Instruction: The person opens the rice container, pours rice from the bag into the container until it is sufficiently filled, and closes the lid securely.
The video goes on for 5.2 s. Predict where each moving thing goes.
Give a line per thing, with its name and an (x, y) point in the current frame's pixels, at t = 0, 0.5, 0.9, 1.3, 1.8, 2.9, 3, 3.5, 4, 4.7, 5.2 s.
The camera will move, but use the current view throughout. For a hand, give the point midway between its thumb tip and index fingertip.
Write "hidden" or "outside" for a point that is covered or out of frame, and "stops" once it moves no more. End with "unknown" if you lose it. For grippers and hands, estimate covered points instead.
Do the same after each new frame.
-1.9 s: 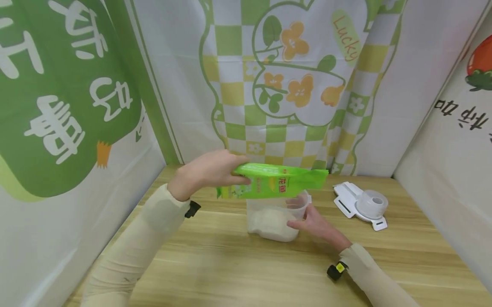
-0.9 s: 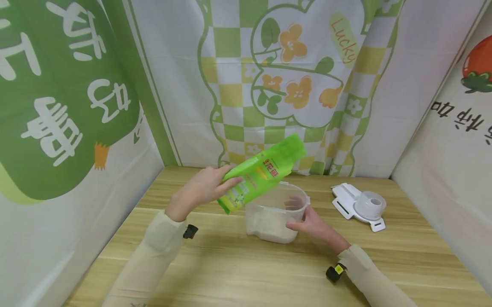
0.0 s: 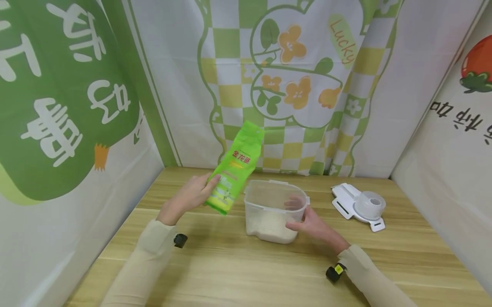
green rice bag: (235, 169) (221, 175) (211, 180) (205, 195) (199, 201) stops
left hand: (215, 181) (203, 185) (193, 186) (187, 194) (181, 199) (189, 204) (193, 203) (226, 198) (239, 197) (246, 199) (251, 198)
right hand: (280, 209) (280, 209) (279, 209) (279, 209) (279, 209) (291, 211) (293, 209) (312, 197) (323, 193) (337, 190) (344, 191)

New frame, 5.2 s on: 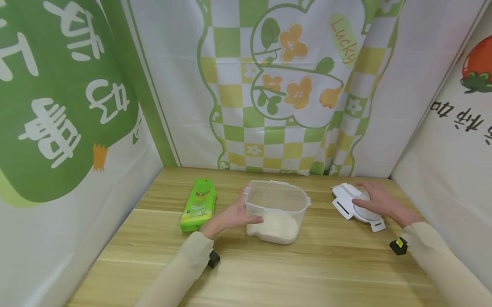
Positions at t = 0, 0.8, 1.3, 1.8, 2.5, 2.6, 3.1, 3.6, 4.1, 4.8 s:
white container lid with clear cup: (358, 206) (357, 205) (358, 205) (357, 204) (356, 197) (354, 197) (350, 190) (334, 181) (314, 180) (292, 185)
right hand: (345, 191) (348, 194) (349, 195) (350, 190) (352, 183) (352, 181) (351, 175) (338, 165) (325, 164) (304, 168)

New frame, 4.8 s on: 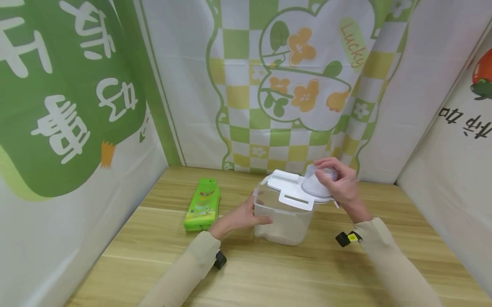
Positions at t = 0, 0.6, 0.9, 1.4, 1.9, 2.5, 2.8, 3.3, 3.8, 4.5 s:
white container lid with clear cup: (301, 188) (288, 192) stops
left hand: (261, 203) (264, 203) (264, 204) (266, 205) (252, 192) (261, 194) (265, 197) (269, 199) stops
right hand: (310, 171) (297, 175) (296, 177) (295, 182) (295, 184) (297, 181) (305, 186) (303, 199) (295, 210) (291, 207)

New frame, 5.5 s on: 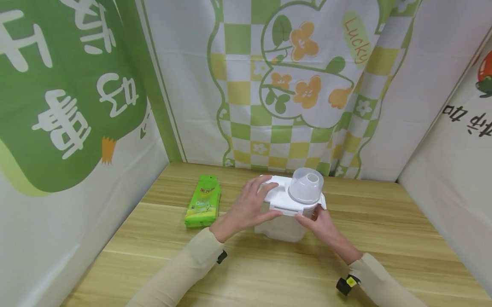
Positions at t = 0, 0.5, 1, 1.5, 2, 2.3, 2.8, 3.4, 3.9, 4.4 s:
left hand: (272, 199) (275, 205) (275, 204) (274, 204) (274, 204) (272, 203) (270, 201) (268, 193) (263, 187) (262, 187)
right hand: (292, 205) (291, 204) (290, 202) (289, 201) (300, 201) (308, 186) (306, 187) (303, 193) (298, 196) (295, 199)

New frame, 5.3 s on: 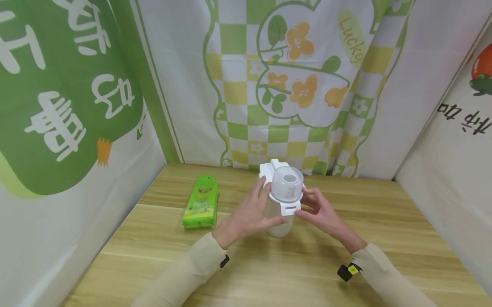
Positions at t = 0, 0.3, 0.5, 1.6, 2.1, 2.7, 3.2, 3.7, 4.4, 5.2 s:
left hand: (272, 198) (273, 198) (273, 197) (272, 198) (271, 196) (271, 195) (269, 195) (267, 196) (261, 194) (249, 182)
right hand: (290, 202) (291, 203) (291, 203) (289, 202) (289, 203) (284, 208) (288, 200) (297, 188) (295, 194) (294, 195)

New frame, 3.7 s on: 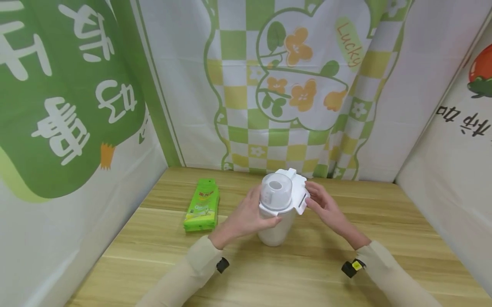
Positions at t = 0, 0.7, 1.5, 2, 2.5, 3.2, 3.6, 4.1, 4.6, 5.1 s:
clear plastic rice container: (276, 226) (278, 225) (279, 216) stops
left hand: (268, 199) (262, 197) (250, 185) (255, 187) (258, 188) stops
right hand: (297, 191) (296, 197) (294, 198) (293, 198) stops

